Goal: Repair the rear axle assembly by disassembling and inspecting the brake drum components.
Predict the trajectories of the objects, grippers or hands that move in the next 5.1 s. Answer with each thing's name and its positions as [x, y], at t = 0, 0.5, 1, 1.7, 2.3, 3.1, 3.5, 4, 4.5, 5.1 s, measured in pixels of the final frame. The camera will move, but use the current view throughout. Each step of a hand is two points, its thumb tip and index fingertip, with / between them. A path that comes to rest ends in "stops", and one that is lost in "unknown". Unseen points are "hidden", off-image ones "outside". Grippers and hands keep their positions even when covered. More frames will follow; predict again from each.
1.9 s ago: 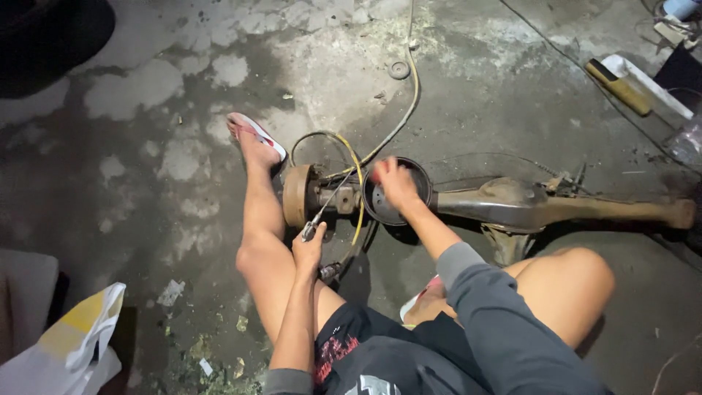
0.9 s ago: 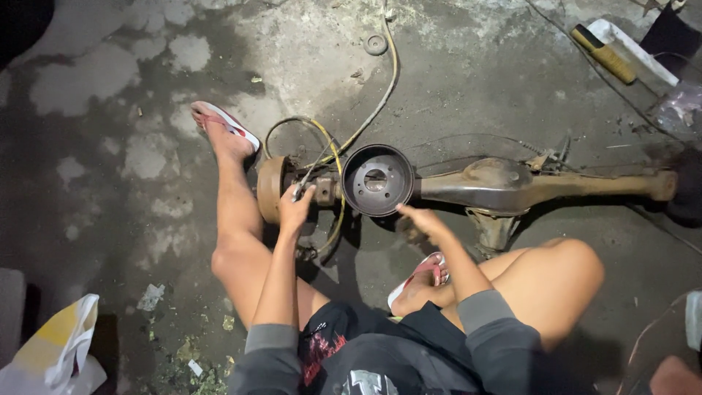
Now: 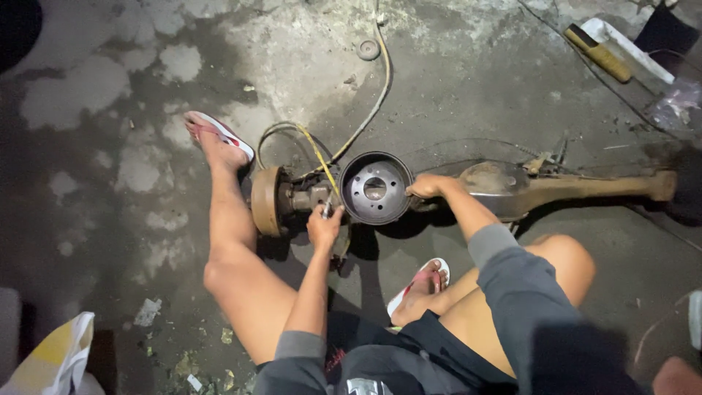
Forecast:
metal air blow gun with long nozzle: [327, 208] [307, 217] [296, 228] [311, 235] [310, 233] [312, 231] [309, 233] [294, 231] [300, 233] [301, 235]
red-handled brush: [399, 230] [407, 209] [415, 188] [400, 200] [393, 210] [389, 207] [386, 203] [410, 194] [392, 211] [404, 197]
left hand: [341, 209]/[332, 215] [318, 213]/[312, 217] [309, 228]/[304, 224] [331, 234]/[324, 237] [331, 234]/[321, 236] [331, 231]/[318, 228] [327, 234]/[317, 233] [313, 233]/[305, 237] [318, 235]/[311, 238] [319, 234]/[312, 236]
right hand: [403, 193]/[415, 195] [392, 160]/[418, 158] [414, 188]/[418, 174] [397, 210]/[402, 189] [390, 220]/[391, 200] [388, 219]/[388, 197] [384, 217]/[384, 199] [405, 204]/[413, 185] [388, 222]/[392, 201] [401, 208]/[410, 186]

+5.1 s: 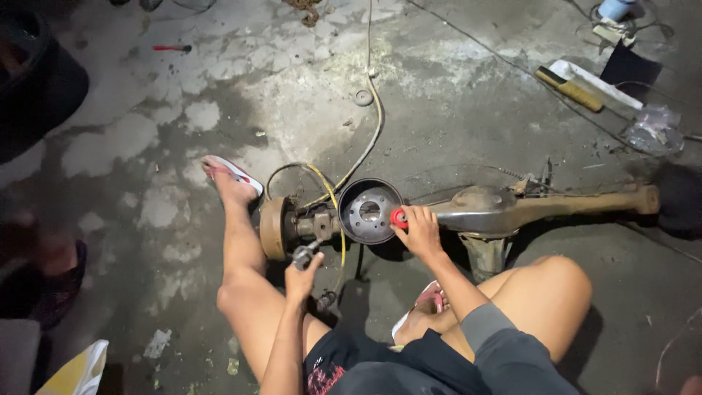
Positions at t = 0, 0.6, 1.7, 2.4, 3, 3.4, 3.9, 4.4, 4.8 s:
metal air blow gun with long nozzle: [304, 257] [315, 262] [314, 263] [318, 261] [303, 260] [295, 257] [303, 257] [314, 263] [319, 262]
red-handled brush: [398, 218] [389, 229] [387, 232] [384, 236] [404, 219] [402, 218] [397, 225] [381, 235] [386, 236]
left hand: [321, 255]/[315, 258] [334, 261]/[325, 264] [331, 265]/[323, 268] [334, 263]/[325, 267] [322, 258]/[315, 267] [312, 256]/[306, 262] [320, 257]/[314, 263] [330, 264]/[321, 270] [334, 262]/[326, 269]
right hand: [396, 229]/[403, 207] [387, 242]/[384, 219] [386, 245]/[386, 223] [382, 248]/[382, 226] [400, 229]/[404, 208] [398, 228]/[403, 208] [394, 237]/[398, 214] [383, 250]/[379, 225] [383, 248]/[385, 225]

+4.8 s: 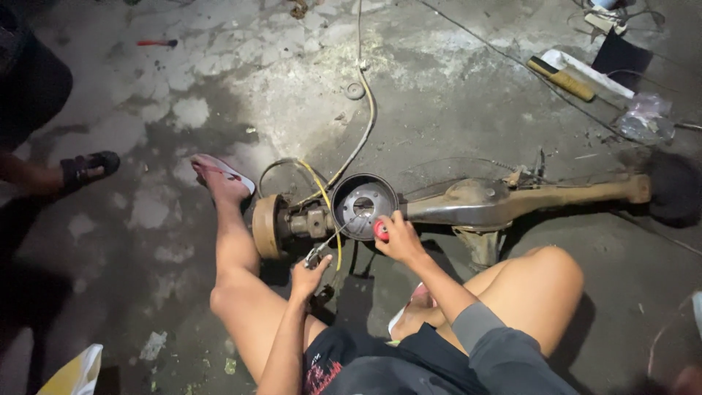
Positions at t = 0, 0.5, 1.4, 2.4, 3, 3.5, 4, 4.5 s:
metal air blow gun with long nozzle: [314, 258] [299, 255] [293, 255] [313, 254] [287, 253] [294, 254] [289, 255] [298, 256]
red-handled brush: [381, 229] [392, 217] [389, 221] [380, 231] [381, 226] [377, 235] [389, 218] [386, 222]
left hand: [329, 257]/[321, 264] [316, 253]/[308, 258] [311, 253]/[302, 259] [330, 254]/[320, 257] [303, 248]/[289, 252] [308, 253]/[295, 254] [306, 254]/[298, 260] [315, 256]/[307, 259]
right hand: [378, 242]/[380, 218] [390, 230]/[392, 208] [388, 235]/[390, 211] [379, 245]/[377, 224] [380, 241]/[377, 220] [378, 247]/[376, 223] [389, 232]/[385, 213] [385, 238]/[380, 219]

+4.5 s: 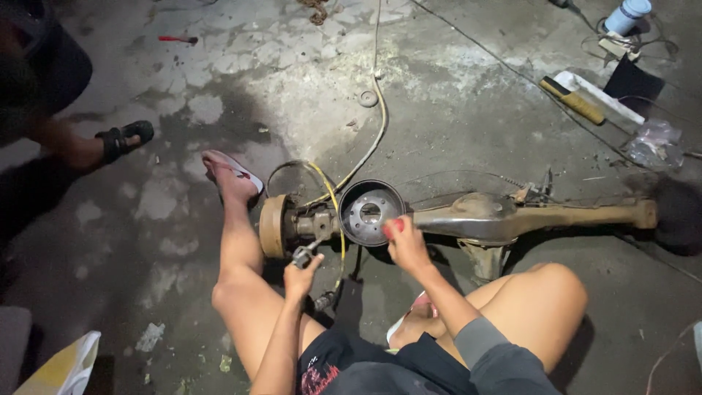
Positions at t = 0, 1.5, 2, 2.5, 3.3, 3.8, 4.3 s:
red-handled brush: [393, 228] [397, 229] [378, 243] [386, 238] [384, 241] [398, 232] [391, 235]
right hand: [391, 244]/[387, 225] [396, 240]/[397, 220] [378, 257]/[376, 235] [385, 251]/[385, 229] [383, 254]/[383, 232] [395, 245]/[398, 224] [390, 248]/[392, 225]

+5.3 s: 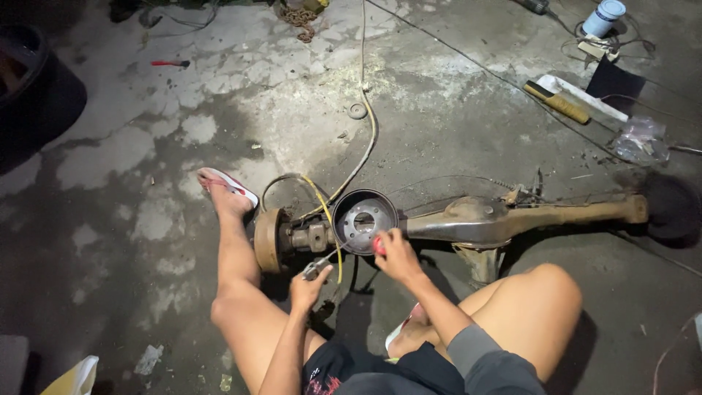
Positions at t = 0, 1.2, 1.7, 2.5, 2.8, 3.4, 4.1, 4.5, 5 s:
metal air blow gun with long nozzle: [314, 269] [291, 269] [300, 273] [297, 274] [291, 273] [312, 276] [300, 274] [298, 273] [307, 278]
red-handled brush: [378, 245] [391, 230] [389, 233] [379, 244] [392, 233] [377, 247] [376, 246] [384, 243] [379, 250]
left hand: [330, 268]/[321, 275] [307, 265]/[302, 277] [315, 270]/[309, 281] [314, 270]/[307, 280] [308, 269]/[304, 279] [327, 274]/[321, 281] [317, 272]/[313, 284] [316, 272]/[312, 284] [325, 276]/[318, 284]
right hand: [377, 258]/[379, 236] [389, 242]/[387, 224] [387, 248]/[384, 228] [377, 259]/[374, 240] [389, 250]/[387, 229] [378, 263]/[374, 241] [376, 260]/[372, 240] [385, 255]/[383, 234] [380, 264]/[376, 243]

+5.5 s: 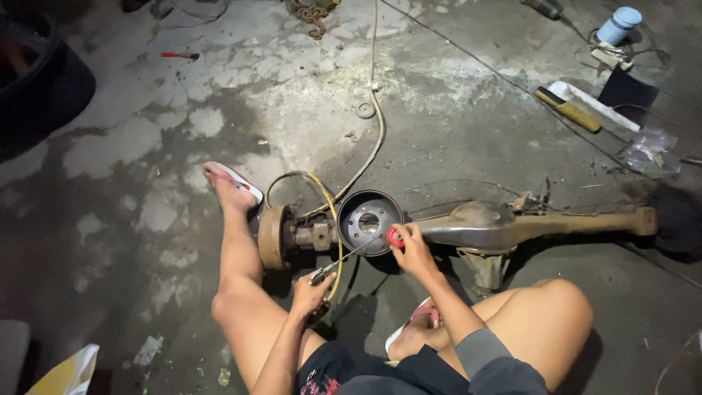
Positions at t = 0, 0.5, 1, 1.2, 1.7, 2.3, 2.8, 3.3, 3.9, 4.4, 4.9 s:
metal air blow gun with long nozzle: [318, 275] [313, 273] [315, 273] [292, 266] [305, 271] [294, 265] [291, 264] [309, 270] [296, 268] [290, 268] [308, 270]
red-handled brush: [395, 236] [391, 239] [384, 245] [396, 233] [383, 249] [394, 234] [393, 235] [379, 250] [391, 235] [390, 236] [380, 245]
left hand: [334, 275]/[328, 281] [331, 272]/[323, 278] [330, 272]/[324, 283] [307, 264]/[300, 281] [323, 270]/[316, 279] [309, 263]/[306, 274] [306, 262]/[301, 278] [325, 268]/[319, 276] [313, 265]/[307, 279] [308, 266]/[302, 279] [323, 271]/[319, 280]
right hand: [392, 248]/[394, 226] [392, 252]/[392, 231] [386, 257]/[385, 236] [395, 246]/[397, 225] [382, 262]/[382, 240] [393, 246]/[394, 226] [391, 249]/[393, 228] [380, 264]/[377, 242] [388, 247]/[388, 227] [387, 251]/[386, 233] [379, 261]/[375, 240]

